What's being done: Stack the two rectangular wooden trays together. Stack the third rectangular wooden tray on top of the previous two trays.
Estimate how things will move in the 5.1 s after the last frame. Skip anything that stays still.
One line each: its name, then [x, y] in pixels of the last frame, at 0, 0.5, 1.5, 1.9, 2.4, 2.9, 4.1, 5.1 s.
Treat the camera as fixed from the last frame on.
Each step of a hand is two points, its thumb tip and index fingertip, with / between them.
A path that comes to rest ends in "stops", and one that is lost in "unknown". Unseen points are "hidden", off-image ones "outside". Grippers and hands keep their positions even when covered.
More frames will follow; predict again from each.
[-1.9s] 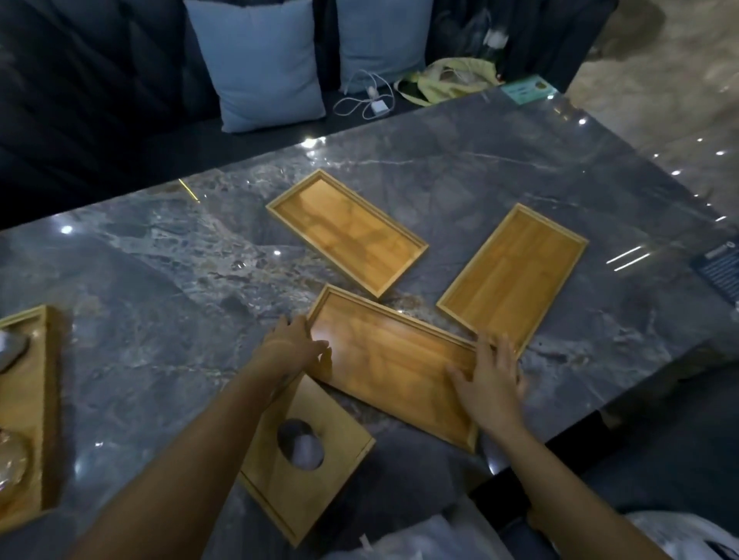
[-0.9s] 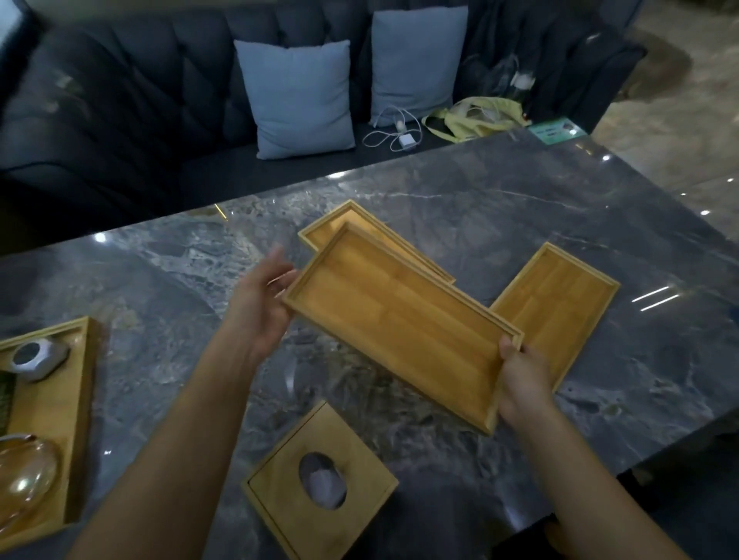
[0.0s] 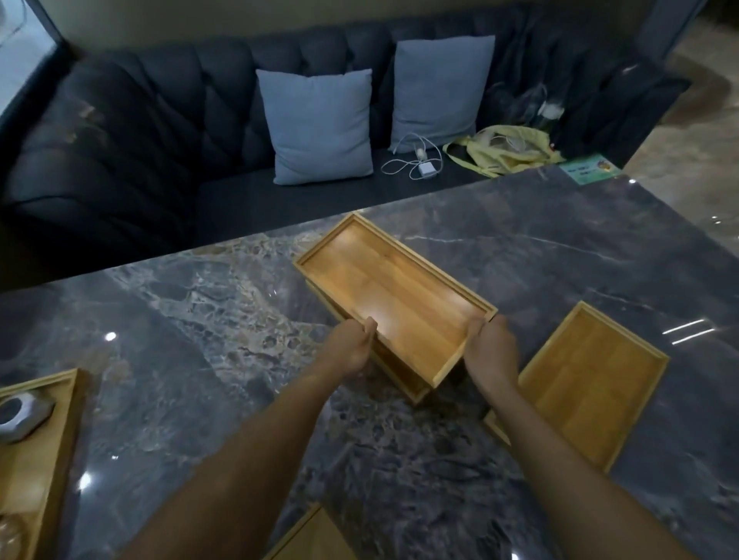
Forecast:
rectangular wooden tray: [395, 296] [394, 309] [394, 313] [399, 312] [399, 315] [399, 315] [399, 315] hidden
rectangular wooden tray: [583, 387] [583, 387] [583, 387] [583, 387] [580, 394] [573, 398] [392, 301] [378, 311]
left hand: [368, 318]/[367, 347] [361, 361]/[359, 361] [369, 326]/[365, 351] [390, 302]/[382, 316] [541, 397]/[497, 367] [551, 395]/[534, 400] [370, 333]/[370, 334] [370, 343]/[347, 344]
right hand: [483, 310]/[487, 325] [470, 332]/[475, 348] [459, 335]/[473, 348] [478, 332]/[487, 344] [567, 415]/[635, 427] [619, 395]/[612, 395] [453, 294]/[451, 304] [431, 348]/[427, 345]

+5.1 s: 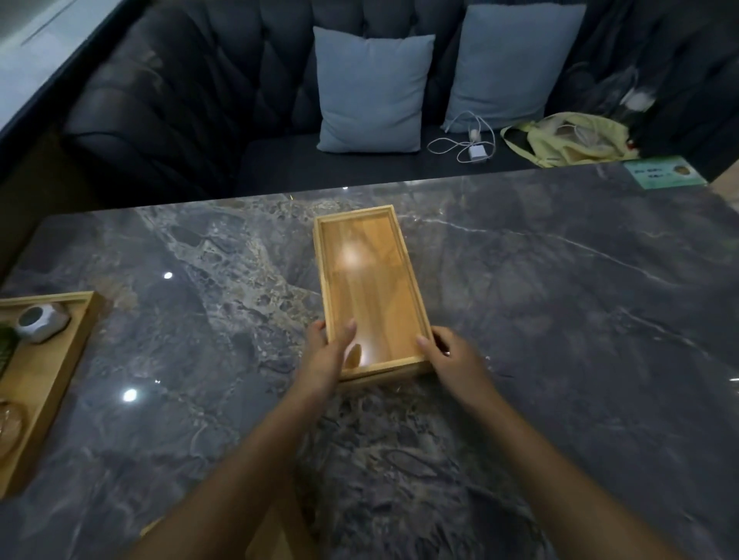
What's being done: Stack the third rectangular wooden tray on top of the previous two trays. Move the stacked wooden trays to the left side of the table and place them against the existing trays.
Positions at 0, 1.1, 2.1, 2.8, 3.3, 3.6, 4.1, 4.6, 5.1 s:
rectangular wooden tray: [369, 289] [345, 296] [346, 296] [346, 292] [348, 292] [347, 293] [322, 294] [155, 335] [101, 367]
left hand: [351, 319]/[333, 316] [306, 378]/[303, 370] [301, 377]/[305, 368] [300, 374]/[307, 360] [283, 289]/[291, 287] [308, 277]/[322, 265] [280, 278]/[291, 258] [101, 325]/[123, 306] [61, 358]/[68, 334]
right hand: [417, 337]/[416, 333] [389, 380]/[391, 368] [399, 380]/[397, 365] [392, 374]/[392, 343] [407, 292]/[418, 285] [375, 274]/[378, 269] [356, 279]/[351, 270] [179, 308]/[201, 287] [120, 342]/[145, 321]

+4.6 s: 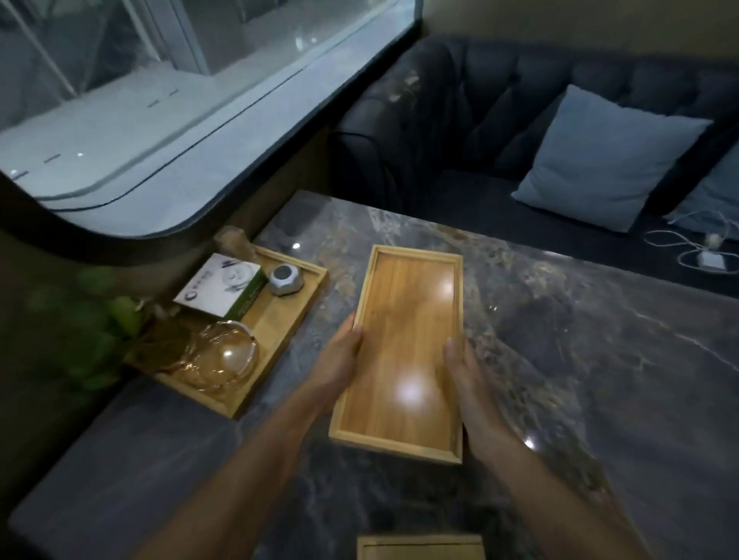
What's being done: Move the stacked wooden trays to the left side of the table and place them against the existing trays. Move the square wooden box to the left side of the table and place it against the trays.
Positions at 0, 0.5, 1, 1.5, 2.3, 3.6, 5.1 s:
rectangular wooden tray: [406, 349] [343, 350] [340, 341] [330, 346] [338, 347] [317, 353] [306, 356]
square wooden tissue box: [420, 548] [420, 548] [420, 548] [420, 548] [420, 548] [420, 548] [282, 492]
left hand: [366, 318]/[381, 306] [313, 325]/[326, 308] [311, 318]/[322, 315] [269, 391]/[275, 384] [214, 406]/[250, 416] [231, 413]/[253, 413] [217, 458]/[205, 441]
right hand: [448, 339]/[448, 316] [374, 340]/[382, 323] [382, 333]/[382, 331] [382, 346]/[365, 346] [390, 282]/[382, 284] [398, 285]/[397, 293] [267, 462]/[284, 398]

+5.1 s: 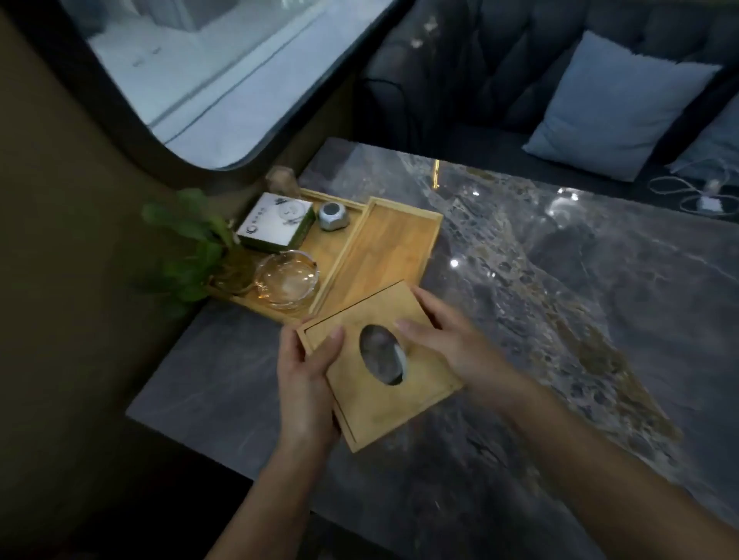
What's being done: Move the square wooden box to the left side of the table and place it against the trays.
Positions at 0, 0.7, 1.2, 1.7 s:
square wooden tissue box: [380, 364] [234, 364] [246, 340] [245, 340]
left hand: [339, 326]/[329, 313] [191, 360]/[180, 363] [201, 334]/[193, 340] [206, 332]/[194, 341]
right hand: [391, 317]/[385, 283] [257, 353]/[308, 340] [258, 343]/[292, 317] [268, 344]/[277, 338]

